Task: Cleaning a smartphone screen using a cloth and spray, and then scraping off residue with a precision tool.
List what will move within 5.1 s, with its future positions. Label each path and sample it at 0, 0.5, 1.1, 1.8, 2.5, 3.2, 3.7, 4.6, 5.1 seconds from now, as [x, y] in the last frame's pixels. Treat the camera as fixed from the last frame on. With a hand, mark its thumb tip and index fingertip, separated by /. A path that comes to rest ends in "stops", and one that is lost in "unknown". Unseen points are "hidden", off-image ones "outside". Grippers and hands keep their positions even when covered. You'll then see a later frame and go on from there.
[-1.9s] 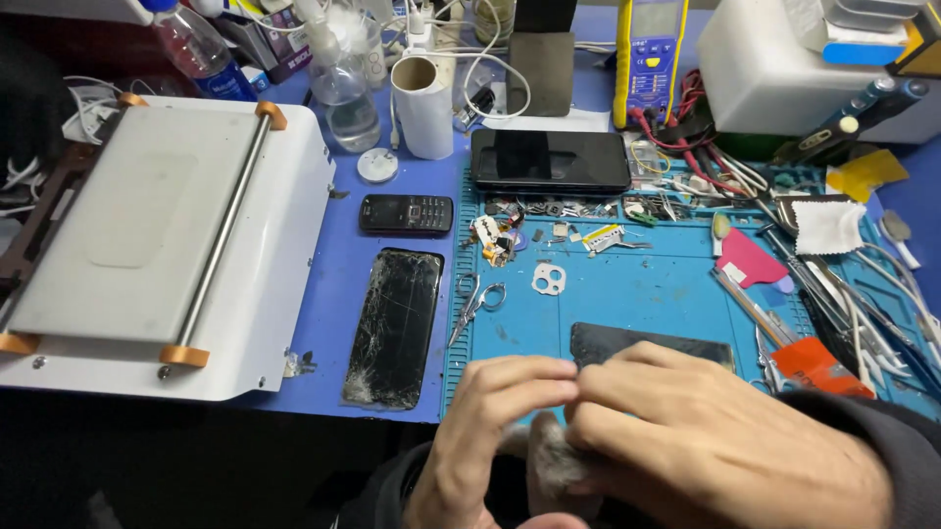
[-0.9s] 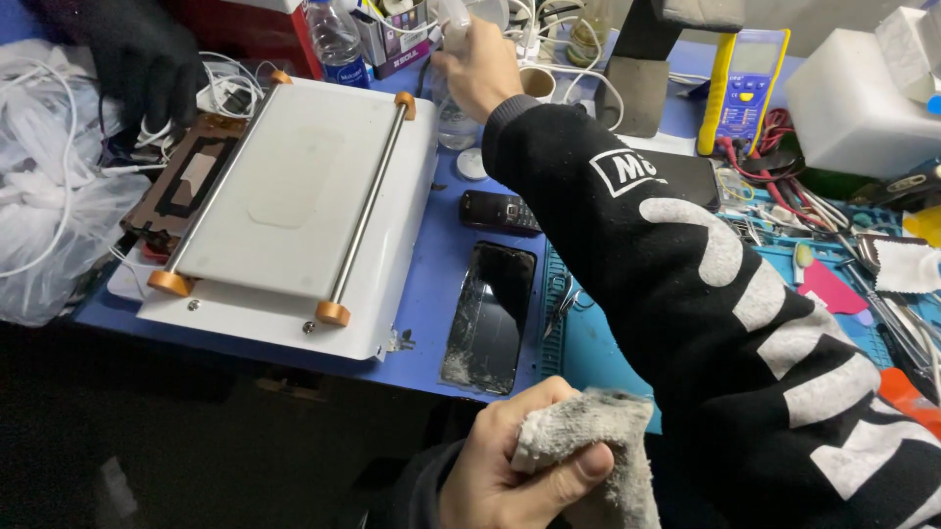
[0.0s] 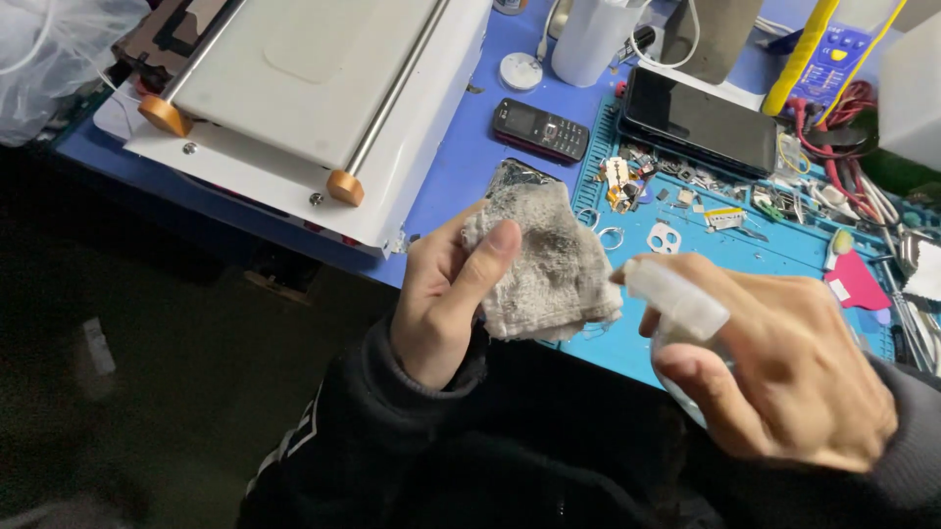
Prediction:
grey cleaning cloth: [541, 264] [544, 270] [552, 270] [579, 325] [599, 320] [776, 413] [817, 405] [904, 428] [731, 357]
clear spray bottle: [691, 345] [651, 340] [687, 318] outside [529, 6] [529, 6] [529, 6] hidden hidden
left hand: [507, 234]/[533, 242] [520, 245]/[557, 241] [523, 246]/[558, 238] [580, 280]/[594, 290] [596, 294]/[600, 300] [783, 361]/[767, 357] [764, 371]/[766, 351] [719, 426]/[747, 400] [696, 405]/[707, 380]
right hand: [658, 338]/[633, 280] [623, 349]/[650, 328] [690, 300]/[670, 271] outside [631, 309]/[593, 246] [769, 428]/[762, 413] [854, 390]/[812, 381] [825, 397]/[804, 385] [760, 389]/[721, 351]

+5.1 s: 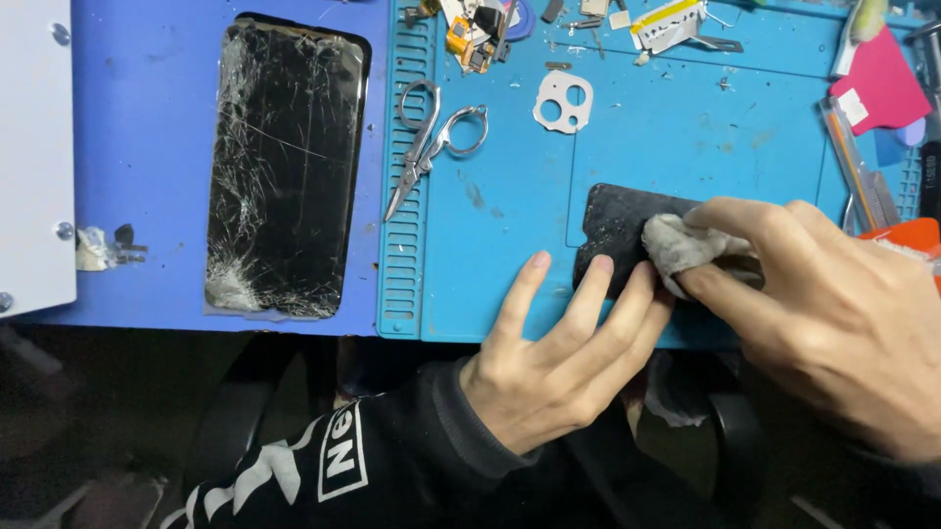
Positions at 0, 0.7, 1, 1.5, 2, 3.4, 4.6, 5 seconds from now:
grey cleaning cloth: [688, 247] [648, 223] [648, 221] [655, 221] [660, 228] [639, 213] [678, 233] [652, 220]
right hand: [727, 293]/[671, 243] [721, 272]/[646, 226] [720, 274]/[651, 230] [724, 267]/[658, 225] [718, 266]/[659, 231] [693, 258]/[642, 223] [725, 273]/[661, 232] [724, 269]/[661, 228]

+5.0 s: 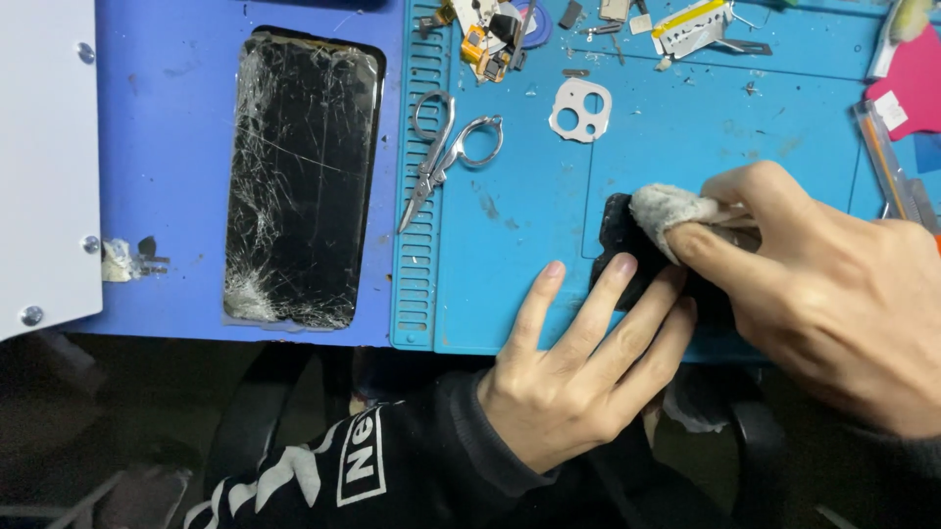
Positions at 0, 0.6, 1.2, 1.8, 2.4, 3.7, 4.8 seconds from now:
grey cleaning cloth: [678, 215] [710, 227] [696, 215] [679, 214] [701, 223] [673, 217] [667, 220]
right hand: [753, 268]/[687, 224] [768, 277]/[695, 229] [763, 271]/[697, 223] [748, 272]/[686, 224] [761, 274]/[687, 226] [745, 273]/[681, 231] [712, 269]/[657, 227]

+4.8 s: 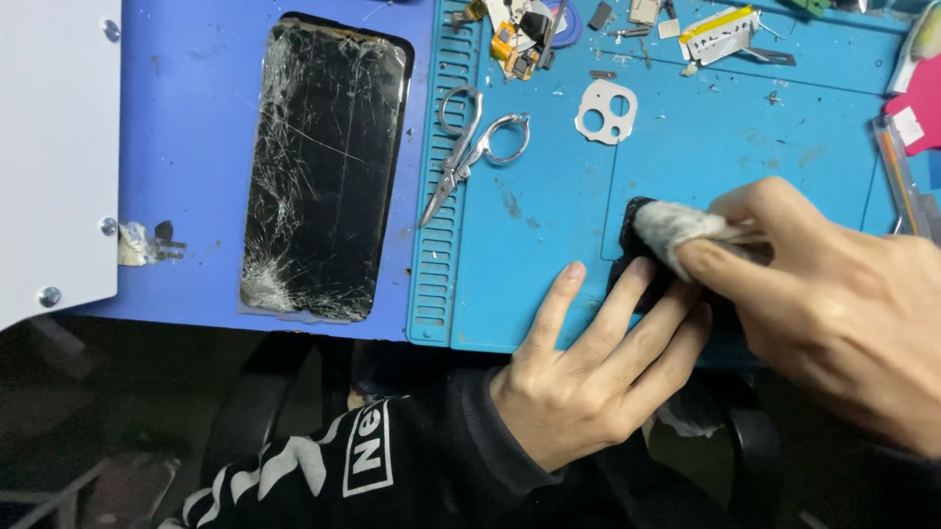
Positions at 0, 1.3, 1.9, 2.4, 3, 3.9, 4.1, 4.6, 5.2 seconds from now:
grey cleaning cloth: [681, 231] [665, 224] [673, 239] [669, 233] [673, 242] [662, 241] [666, 239] [669, 241] [655, 239]
left hand: [663, 364]/[690, 314] [664, 363]/[683, 315] [664, 358]/[678, 313] [664, 357]/[681, 314] [659, 360]/[672, 325] [659, 368]/[659, 333] [656, 368]/[658, 335] stops
right hand: [723, 280]/[671, 237] [731, 293]/[674, 244] [727, 296]/[673, 247] [724, 296]/[666, 243] [737, 297]/[681, 250] [735, 311]/[672, 258] [727, 315]/[671, 259] [712, 308]/[670, 258] [714, 301]/[662, 247]

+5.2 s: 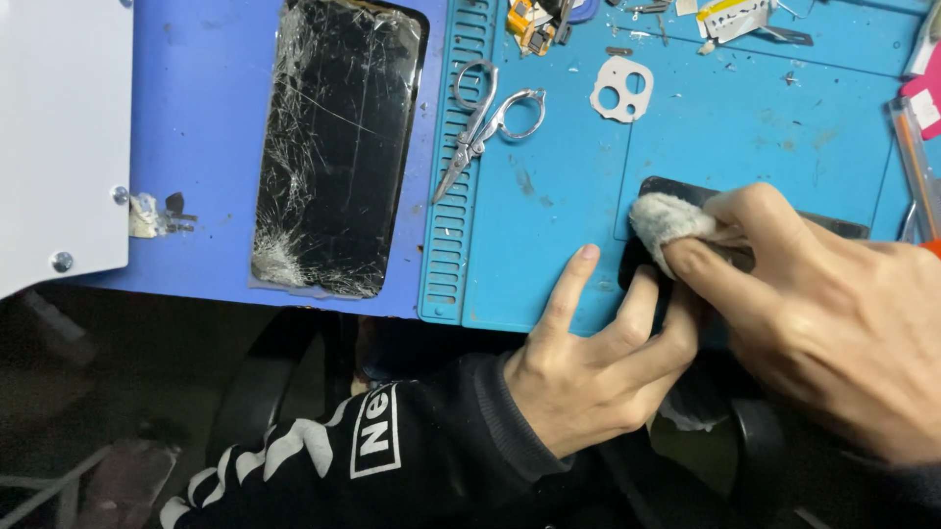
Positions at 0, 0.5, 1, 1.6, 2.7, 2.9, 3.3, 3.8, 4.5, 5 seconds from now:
grey cleaning cloth: [670, 222] [676, 230] [700, 220] [743, 217] outside outside outside outside stops
left hand: [666, 352]/[668, 318] [673, 354]/[673, 318] [671, 353]/[674, 315] [677, 348]/[696, 299] [686, 343]/[736, 296] [694, 360]/[749, 302] [706, 383]/[763, 324] [715, 374]/[755, 330] [707, 368]/[751, 328] [708, 361]/[746, 318]
right hand: [730, 284]/[678, 229] [726, 291]/[681, 226] [743, 277]/[702, 225] [758, 271]/[711, 222] unknown

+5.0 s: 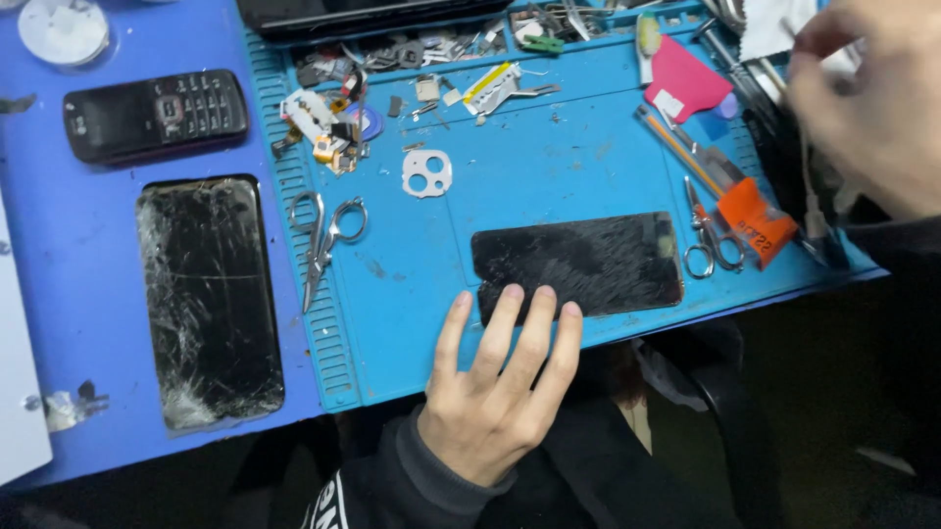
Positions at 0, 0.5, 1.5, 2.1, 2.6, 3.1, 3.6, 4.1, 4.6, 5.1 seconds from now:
thin metal scraper tool: hidden hidden [614, 224] [619, 235] [614, 238] [633, 221] [642, 218] [645, 220] [663, 219] [654, 198]
left hand: [559, 353]/[570, 307] [553, 348]/[560, 311] [528, 350]/[528, 302] [526, 333]/[522, 287] [526, 335]/[521, 287] [522, 327]/[524, 273] [527, 302]/[530, 263] stops

